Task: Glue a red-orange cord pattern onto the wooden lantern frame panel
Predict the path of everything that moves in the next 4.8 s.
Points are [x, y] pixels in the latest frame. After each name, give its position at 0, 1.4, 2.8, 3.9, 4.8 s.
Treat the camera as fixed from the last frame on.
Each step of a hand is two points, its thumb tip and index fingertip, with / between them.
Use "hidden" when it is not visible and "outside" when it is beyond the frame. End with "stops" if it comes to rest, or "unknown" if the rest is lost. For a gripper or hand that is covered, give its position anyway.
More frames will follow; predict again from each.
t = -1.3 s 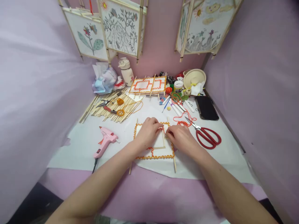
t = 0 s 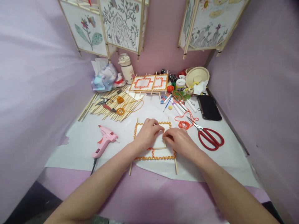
pink hot glue gun: [105, 139] [105, 139] [105, 139] [98, 132] [150, 135]
red-orange cord: [183, 124] [184, 121] [179, 124] [186, 116] [186, 116]
left hand: [159, 130]/[165, 130] [162, 129]/[163, 130] [135, 157]/[143, 157] [99, 138]/[107, 137] [151, 141]/[151, 144]
right hand: [167, 137]/[164, 141] [168, 129]/[166, 128] [174, 123]/[172, 118] [174, 122]/[170, 124] [172, 123]/[170, 125]

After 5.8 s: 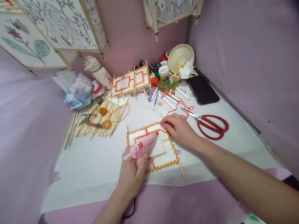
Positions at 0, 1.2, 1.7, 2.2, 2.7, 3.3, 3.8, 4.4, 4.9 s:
left hand: [146, 154]/[147, 150] [145, 152]/[145, 150] [145, 153]/[145, 151] [145, 153]/[145, 154] [145, 154]/[146, 152] [146, 156]/[146, 155] [146, 157]/[147, 154] [146, 159]/[147, 159] [144, 160]/[144, 167]

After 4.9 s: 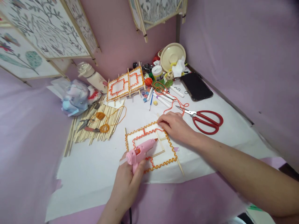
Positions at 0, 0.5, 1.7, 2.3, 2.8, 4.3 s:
pink hot glue gun: [141, 152] [91, 153] [96, 162] stops
red-orange cord: [176, 104] [176, 104] [156, 128] [160, 132] stops
left hand: [142, 160]/[143, 167] [100, 156]/[101, 165] [147, 139]/[149, 131] [156, 141]/[156, 143] [150, 140]/[148, 146] [148, 138]/[147, 145]
right hand: [160, 123]/[158, 126] [161, 123]/[158, 126] [158, 132]/[156, 135] [162, 124]/[160, 124] [160, 130]/[155, 130] [158, 133]/[155, 132]

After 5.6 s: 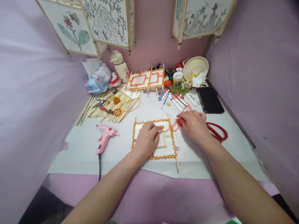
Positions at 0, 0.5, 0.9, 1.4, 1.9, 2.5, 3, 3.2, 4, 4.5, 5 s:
red-orange cord: [173, 125] [164, 129] [164, 129] [164, 128] [164, 128] [164, 128] [164, 128] [164, 128] [170, 123] [170, 130] [184, 121]
left hand: [158, 132]/[162, 129] [157, 132]/[163, 130] [158, 131]/[162, 132] [158, 132]/[162, 133] [159, 131]/[162, 133] [159, 131]/[162, 132] [157, 131]/[162, 131] [158, 131]/[162, 132] [155, 131]/[160, 129] [164, 139]/[170, 127] [159, 138]/[167, 134]
right hand: [182, 118]/[177, 119] [167, 130]/[166, 130] [167, 128]/[167, 131] [166, 128]/[166, 130] [166, 127]/[167, 131] [166, 127]/[168, 130] [166, 127]/[167, 129] [167, 127]/[166, 128] [179, 119]/[177, 122] [169, 135]/[171, 131] [189, 115]/[186, 112]

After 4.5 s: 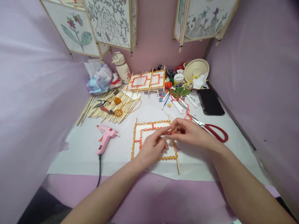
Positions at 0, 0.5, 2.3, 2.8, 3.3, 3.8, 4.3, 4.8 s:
red-orange cord: [171, 131] [185, 123] [256, 113] [164, 140] [165, 140] [163, 135] [165, 132] [165, 132]
left hand: [165, 140]/[171, 128] [160, 139]/[168, 135] [158, 133]/[162, 134] [160, 139]/[166, 140] [158, 140]/[164, 140] [153, 132]/[157, 131] [166, 138]/[165, 138] [163, 135]/[164, 138]
right hand: [170, 136]/[172, 132] [190, 117]/[187, 113] unknown

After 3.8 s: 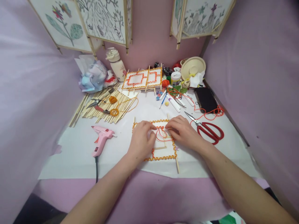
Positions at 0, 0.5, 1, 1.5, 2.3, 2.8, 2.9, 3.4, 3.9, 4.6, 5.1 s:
red-orange cord: [162, 134] [163, 132] [163, 132] [166, 155] [179, 164] [180, 165] [179, 165] [179, 164] [179, 165] [178, 164] [175, 162]
left hand: [151, 132]/[155, 131] [164, 138]/[163, 138] [161, 135]/[162, 137] [159, 134]/[159, 135] [161, 130]/[162, 131] [160, 129]/[161, 132] [160, 130]/[161, 133] [160, 130]/[161, 133] [160, 130]/[161, 133] [158, 131]/[159, 128] [160, 129]/[163, 127]
right hand: [170, 130]/[166, 130] [168, 133]/[166, 133] [167, 133]/[165, 133] [171, 155]/[173, 156] [164, 131]/[163, 130] [165, 128]/[166, 129] [166, 128]/[166, 130] [167, 128]/[167, 130] [165, 130]/[165, 132] [164, 145]/[168, 144] [156, 143]/[162, 141]

